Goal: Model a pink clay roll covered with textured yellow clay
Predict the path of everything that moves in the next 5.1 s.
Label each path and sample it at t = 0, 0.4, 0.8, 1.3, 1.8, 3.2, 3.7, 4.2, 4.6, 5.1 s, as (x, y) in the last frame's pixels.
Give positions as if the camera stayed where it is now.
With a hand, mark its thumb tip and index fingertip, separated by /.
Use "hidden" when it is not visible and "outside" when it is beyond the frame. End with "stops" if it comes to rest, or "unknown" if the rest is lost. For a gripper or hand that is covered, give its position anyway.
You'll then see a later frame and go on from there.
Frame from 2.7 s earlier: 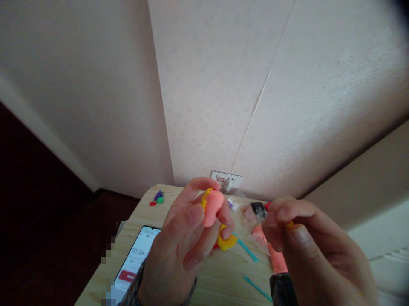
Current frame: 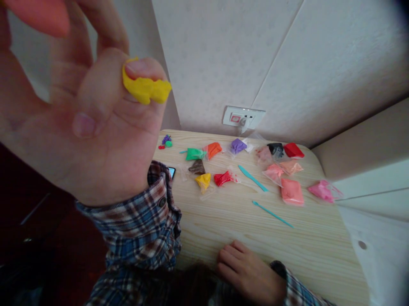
pink clay roll with yellow textured covering: hidden outside hidden hidden hidden hidden (196, 54) hidden hidden hidden
yellow clay lump: hidden (162, 105) hidden hidden hidden hidden (234, 104) hidden hidden hidden
tiny yellow clay bit: hidden hidden (254, 140) (281, 126) (346, 93) hidden hidden hidden hidden hidden
right hand: (215, 276)/(216, 275) (262, 197)/(255, 202) (258, 135)/(254, 142) (286, 99)/(272, 101) unknown

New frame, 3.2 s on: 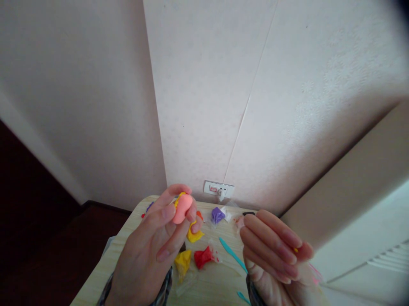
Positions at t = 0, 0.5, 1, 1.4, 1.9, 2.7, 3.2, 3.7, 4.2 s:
pink clay roll with yellow textured covering: (182, 207) (177, 207) (187, 211) (197, 217) (241, 252) (233, 252) (236, 253) (210, 236) (190, 231)
yellow clay lump: (194, 235) (192, 233) (197, 239) (204, 247) (229, 284) hidden hidden (212, 263) (214, 260)
right hand: (308, 248)/(295, 254) (320, 257)/(297, 248) (294, 255)/(290, 249) (283, 249)/(278, 245) unknown

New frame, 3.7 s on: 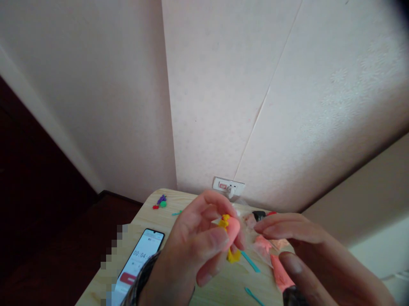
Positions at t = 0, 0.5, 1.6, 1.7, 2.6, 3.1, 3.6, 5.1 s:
pink clay roll with yellow textured covering: (230, 229) (212, 222) (210, 220) (211, 220) (218, 222) (251, 241) (262, 259) (263, 263)
yellow clay lump: (233, 255) (233, 252) (227, 251) (228, 252) (232, 253) (245, 267) hidden hidden
tiny yellow clay bit: hidden hidden hidden (285, 250) (295, 252) hidden hidden hidden
left hand: (235, 225)/(235, 224) (208, 213)/(218, 212) (205, 213)/(218, 214) (206, 212)/(218, 212) (217, 214)/(230, 216) (261, 240)/(253, 236) (292, 287)/(273, 255) outside/(273, 258)
right hand: (274, 251)/(264, 238) (241, 256)/(236, 255) unknown

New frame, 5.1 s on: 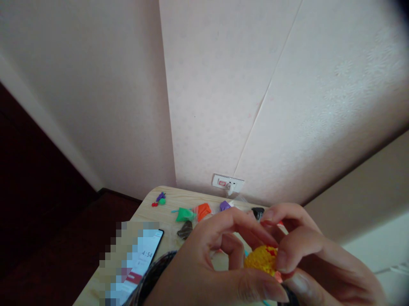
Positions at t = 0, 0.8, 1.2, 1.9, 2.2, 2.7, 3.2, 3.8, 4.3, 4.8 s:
pink clay roll with yellow textured covering: (263, 262) (255, 255) (254, 255) (216, 229) (220, 228) (226, 228) (244, 239) (251, 242) (258, 255) (265, 262)
yellow clay lump: hidden hidden hidden (237, 260) (241, 264) (239, 265) (244, 270) hidden hidden hidden
left hand: outside/(274, 256) (271, 272)/(268, 259) (271, 273)/(260, 256) (208, 214)/(221, 218) (214, 219)/(229, 219) (219, 216)/(235, 217) (253, 234)/(252, 234) (264, 249)/(254, 238) (285, 275)/(267, 251) outside/(275, 262)
right hand: (280, 271)/(271, 271) (307, 253)/(290, 243) (299, 249)/(285, 241) (247, 260)/(245, 259) (253, 261)/(249, 263) (309, 262)/(305, 265) unknown

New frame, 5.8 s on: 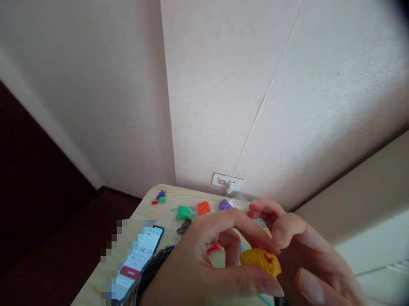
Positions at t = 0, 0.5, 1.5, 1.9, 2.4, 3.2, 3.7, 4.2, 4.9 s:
pink clay roll with yellow textured covering: (261, 262) (261, 260) (217, 216) (225, 219) (221, 216) (216, 213) (219, 214) (220, 215) (230, 214)
yellow clay lump: hidden hidden (243, 242) (245, 246) (277, 237) (314, 247) (293, 235) (304, 234) (303, 235)
left hand: (297, 297)/(270, 266) (287, 284)/(275, 262) (212, 202)/(225, 207) (220, 208)/(233, 216) (219, 206)/(231, 213) (210, 203)/(222, 208) (216, 202)/(227, 208) (215, 201)/(229, 208) (227, 199)/(246, 206)
right hand: (293, 278)/(273, 249) (287, 268)/(273, 239) (260, 245)/(252, 251) (254, 255)/(246, 234) (279, 249)/(279, 247) (321, 248)/(302, 247) (294, 237)/(291, 229) (316, 263)/(301, 247) (315, 245)/(290, 227)

